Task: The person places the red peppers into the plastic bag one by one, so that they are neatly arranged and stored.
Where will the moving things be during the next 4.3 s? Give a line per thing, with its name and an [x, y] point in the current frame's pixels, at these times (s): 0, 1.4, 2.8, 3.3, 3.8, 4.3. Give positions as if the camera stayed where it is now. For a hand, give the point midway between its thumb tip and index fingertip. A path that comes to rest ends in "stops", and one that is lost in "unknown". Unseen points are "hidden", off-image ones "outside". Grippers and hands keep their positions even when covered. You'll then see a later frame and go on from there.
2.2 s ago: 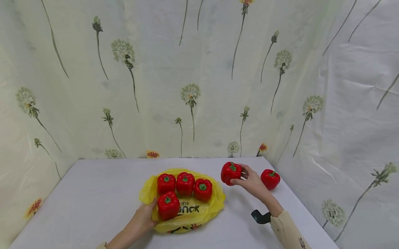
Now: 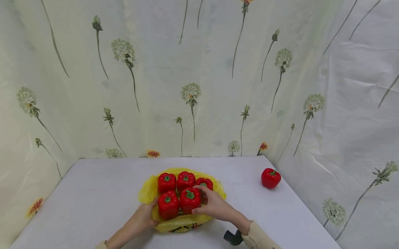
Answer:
right hand: [200, 195] [196, 200] [206, 210] [208, 213] [211, 206] [217, 201]

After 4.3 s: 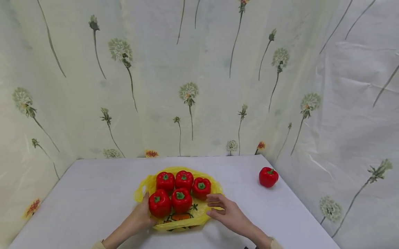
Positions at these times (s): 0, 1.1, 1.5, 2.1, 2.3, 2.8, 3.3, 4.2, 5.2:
red bell pepper: [268, 177] [268, 177] [268, 177] [268, 177] [269, 177] [269, 177] [269, 177] [269, 179] [245, 177]
right hand: [215, 200] [263, 168] [272, 165] [278, 168] [277, 170] [277, 173] [277, 174] [278, 176] [254, 172]

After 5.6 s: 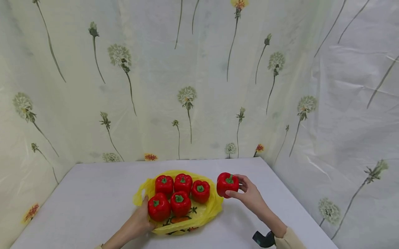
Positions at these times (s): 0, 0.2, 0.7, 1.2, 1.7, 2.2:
red bell pepper: [228, 185] [219, 189] [203, 201] [201, 206] stops
right hand: [236, 180] [228, 184] [212, 195] [210, 200] [210, 202] [212, 198]

